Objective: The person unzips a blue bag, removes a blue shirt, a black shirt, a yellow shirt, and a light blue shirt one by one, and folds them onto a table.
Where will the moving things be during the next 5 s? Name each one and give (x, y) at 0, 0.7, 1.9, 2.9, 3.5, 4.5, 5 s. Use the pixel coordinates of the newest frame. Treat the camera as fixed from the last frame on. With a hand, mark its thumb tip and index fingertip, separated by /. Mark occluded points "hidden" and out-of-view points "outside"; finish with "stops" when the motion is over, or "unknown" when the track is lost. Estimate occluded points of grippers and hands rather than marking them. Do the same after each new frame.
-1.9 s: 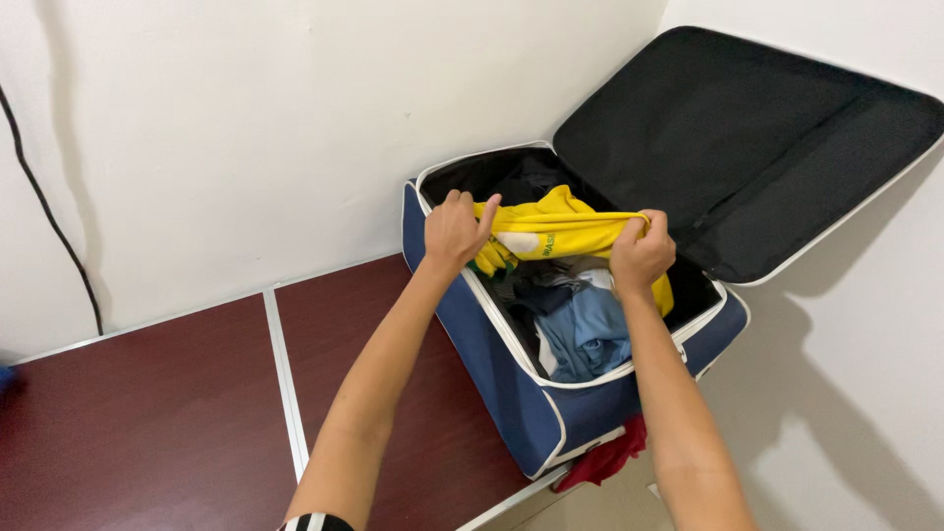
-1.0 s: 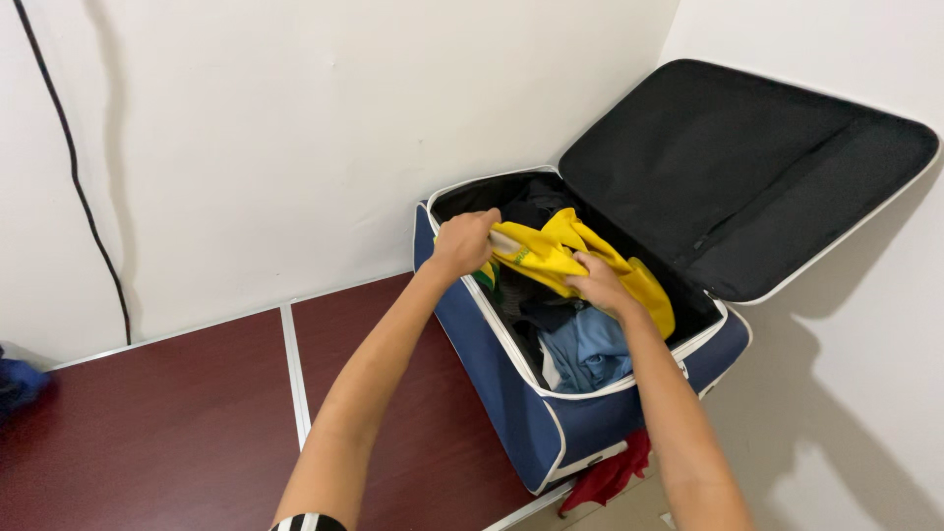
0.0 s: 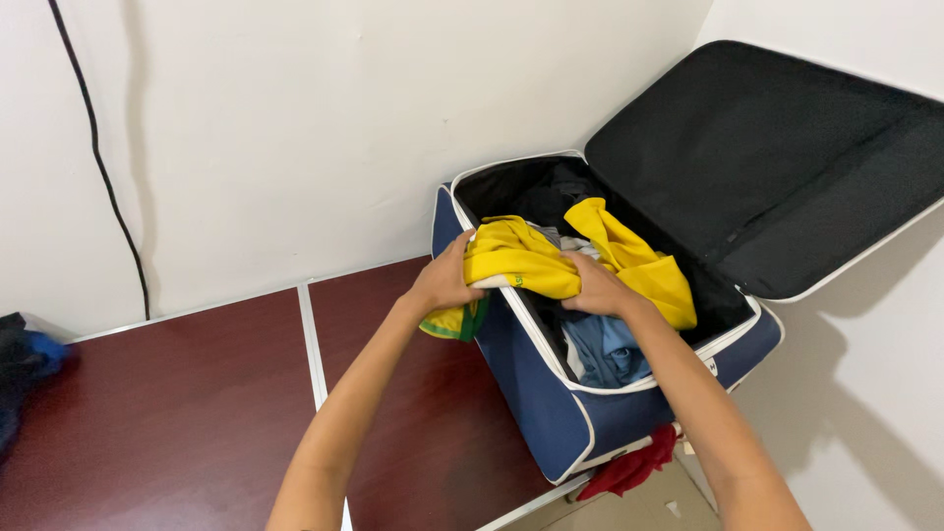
yellow shirt with green trim: (543, 265) (533, 260) (505, 327) (495, 334) (438, 372) (277, 434) (257, 471)
left hand: (482, 292)/(471, 228) (465, 288)/(460, 264) (450, 337)/(456, 314) (398, 388)/(393, 371) (312, 473)/(328, 413) (127, 502)/(139, 429) (172, 487)/(182, 429)
right hand: (564, 307)/(564, 250) (570, 271)/(569, 250) (553, 364)/(537, 321) (607, 326)/(594, 300) (573, 341)/(539, 311) (399, 412)/(375, 395) (265, 499)/(231, 476)

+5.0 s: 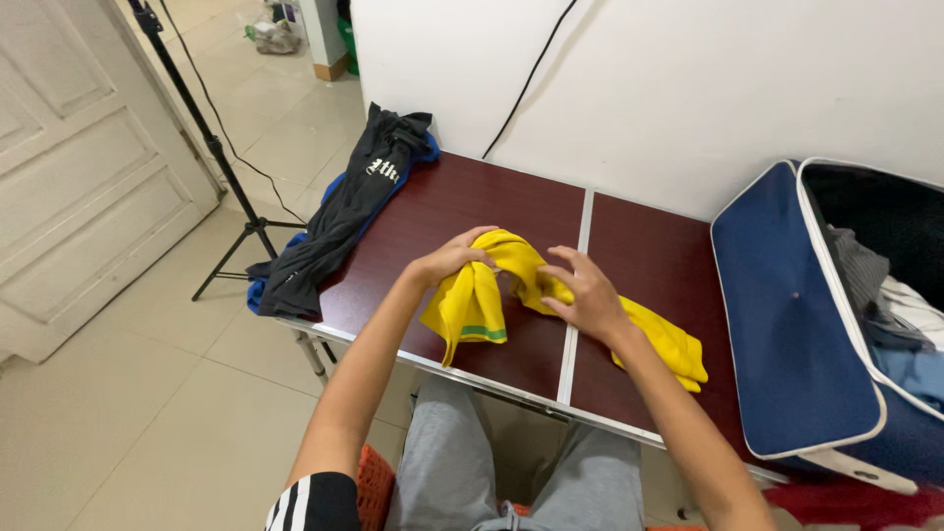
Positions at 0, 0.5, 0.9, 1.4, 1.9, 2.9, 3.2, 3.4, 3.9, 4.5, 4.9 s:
yellow shirt with green trim: (543, 285) (520, 260) (567, 296) (494, 281) (458, 250) (449, 220) (423, 210) (395, 218) (355, 197) (345, 213) (342, 212)
left hand: (490, 260)/(502, 231) (488, 240)/(508, 248) (449, 238)/(473, 246) (471, 277)/(470, 235) (448, 267)/(458, 257) (362, 296)/(371, 247) (328, 269)/(334, 218) (309, 264)/(313, 210) (269, 234)/(266, 196) (292, 241)/(281, 216) (295, 248)/(284, 213)
right hand: (545, 303)/(541, 273) (505, 302)/(497, 289) (481, 305)/(480, 288) (449, 195)/(464, 173) (488, 136)/(500, 123) (542, 147)/(546, 137) (519, 145)/(522, 135) (504, 133)/(507, 122) (434, 104)/(438, 96) (386, 105)/(400, 99) (375, 99)/(386, 82)

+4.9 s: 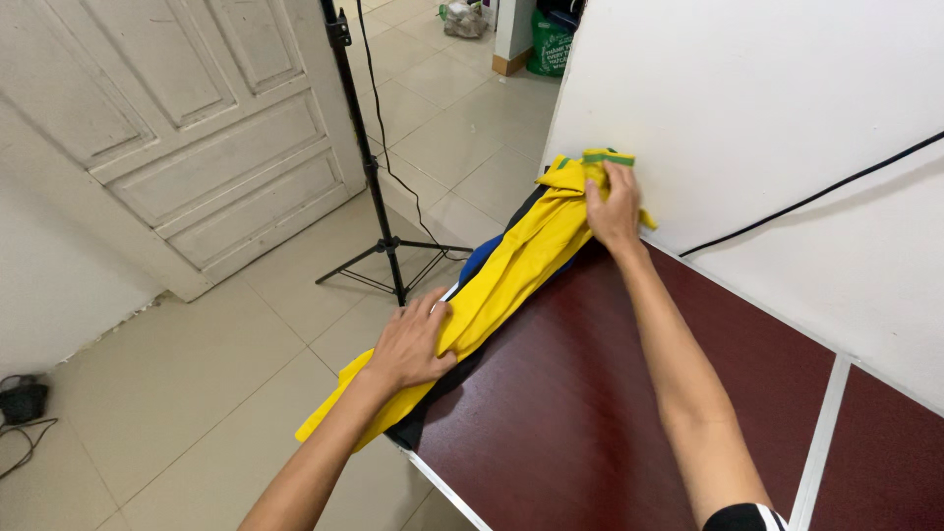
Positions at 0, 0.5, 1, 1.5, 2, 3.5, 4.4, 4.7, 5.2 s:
yellow shirt with green trim: (499, 283) (495, 282) (500, 282) (483, 303) stops
left hand: (451, 357)/(449, 309) (452, 361)/(467, 303) (471, 364)/(469, 300) (471, 362)/(471, 301) (481, 361)/(482, 301) (580, 469)/(576, 461) outside outside outside
right hand: (585, 182)/(603, 161) (540, 217)/(550, 187) (541, 218)/(551, 190) (541, 221)/(549, 193) (554, 316)/(562, 292) outside outside outside outside

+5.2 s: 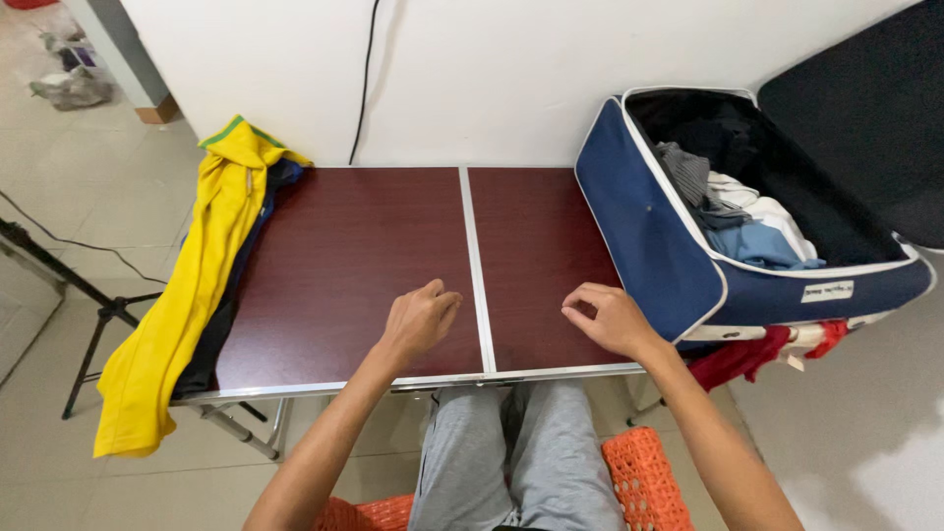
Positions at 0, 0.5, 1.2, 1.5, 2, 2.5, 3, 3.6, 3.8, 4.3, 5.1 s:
light blue shirt: (755, 246) (755, 246) (755, 246) (755, 246) (755, 246) (758, 254) (765, 241) (764, 227) (759, 227) (780, 217) (771, 208)
left hand: (456, 303)/(457, 300) (522, 294)/(523, 292) (628, 243)/(631, 235) (666, 213)/(668, 203) (707, 182)/(706, 170) (704, 251)/(716, 216) (713, 256)/(741, 190) (740, 178)/(731, 181) (732, 169)/(718, 173) (756, 237)/(730, 216) (715, 197)/(734, 147)
right hand: (566, 311)/(568, 307) (683, 300)/(685, 295) (830, 276)/(832, 272) (817, 252)/(819, 248) (755, 220)/(760, 208) (740, 250)/(761, 243) (751, 215)/(754, 208) (763, 199)/(757, 190) (754, 218)/(755, 193) (818, 190)/(810, 185) (818, 193)/(855, 187)

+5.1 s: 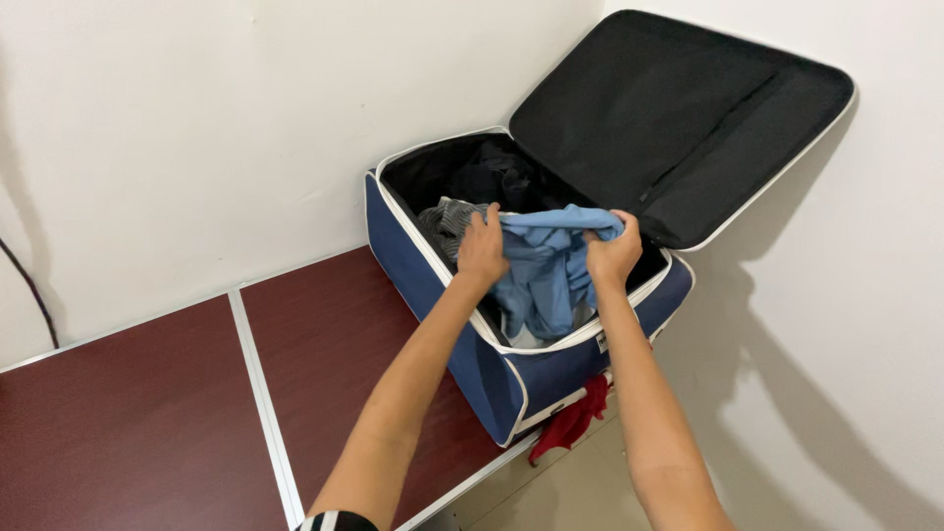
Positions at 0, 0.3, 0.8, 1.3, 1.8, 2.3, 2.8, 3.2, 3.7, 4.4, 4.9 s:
light blue shirt: (546, 265) (543, 248) (557, 261) (559, 258) (538, 249) (551, 263) (557, 250) (537, 236) (510, 247) (466, 274) (434, 305)
left hand: (502, 255)/(498, 203) (470, 197)/(476, 185) (543, 251)/(532, 226) (522, 263)/(491, 230) (473, 226)/(482, 180) (500, 236)/(492, 200) (468, 216)/(477, 196) (448, 216)/(463, 191) (420, 200)/(436, 178) (349, 245)/(371, 224) (294, 299)/(305, 281)
right hand: (586, 227)/(612, 213) (606, 219)/(619, 220) (598, 220)/(599, 230) (613, 216)/(621, 222) (557, 254)/(610, 213) (591, 234)/(591, 230) (596, 230)/(608, 215) (603, 274)/(603, 237) (586, 286)/(579, 251) (565, 318)/(556, 281) (563, 294)/(552, 280)

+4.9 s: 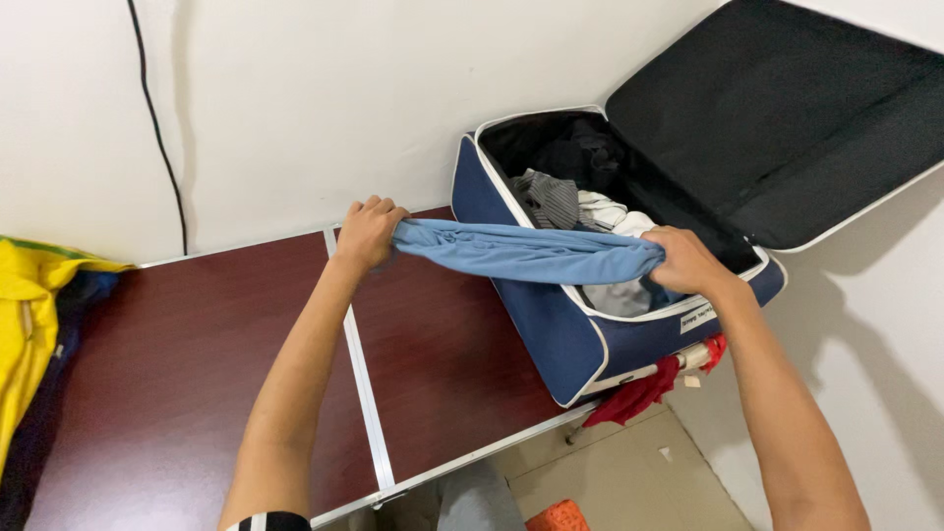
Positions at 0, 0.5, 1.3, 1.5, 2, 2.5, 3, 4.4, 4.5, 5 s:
light blue shirt: (528, 254) (499, 276) (402, 301) (354, 329) (294, 363) (286, 387) (307, 390) (174, 392) (156, 396) (192, 406)
left hand: (390, 236)/(402, 220) (330, 302)/(346, 287) (176, 320)/(189, 294) (146, 334)/(119, 306) (146, 339)/(90, 312) (208, 360)/(183, 303) (218, 353)/(228, 324) outside outside outside
right hand: (648, 266)/(638, 252) (631, 277)/(609, 265) (507, 270)/(497, 260) (443, 303)/(445, 300) (385, 347)/(385, 332) (232, 369)/(229, 316) (206, 329)/(204, 308) (319, 405)/(291, 365) (329, 389)/(300, 362) (371, 371)/(345, 350)

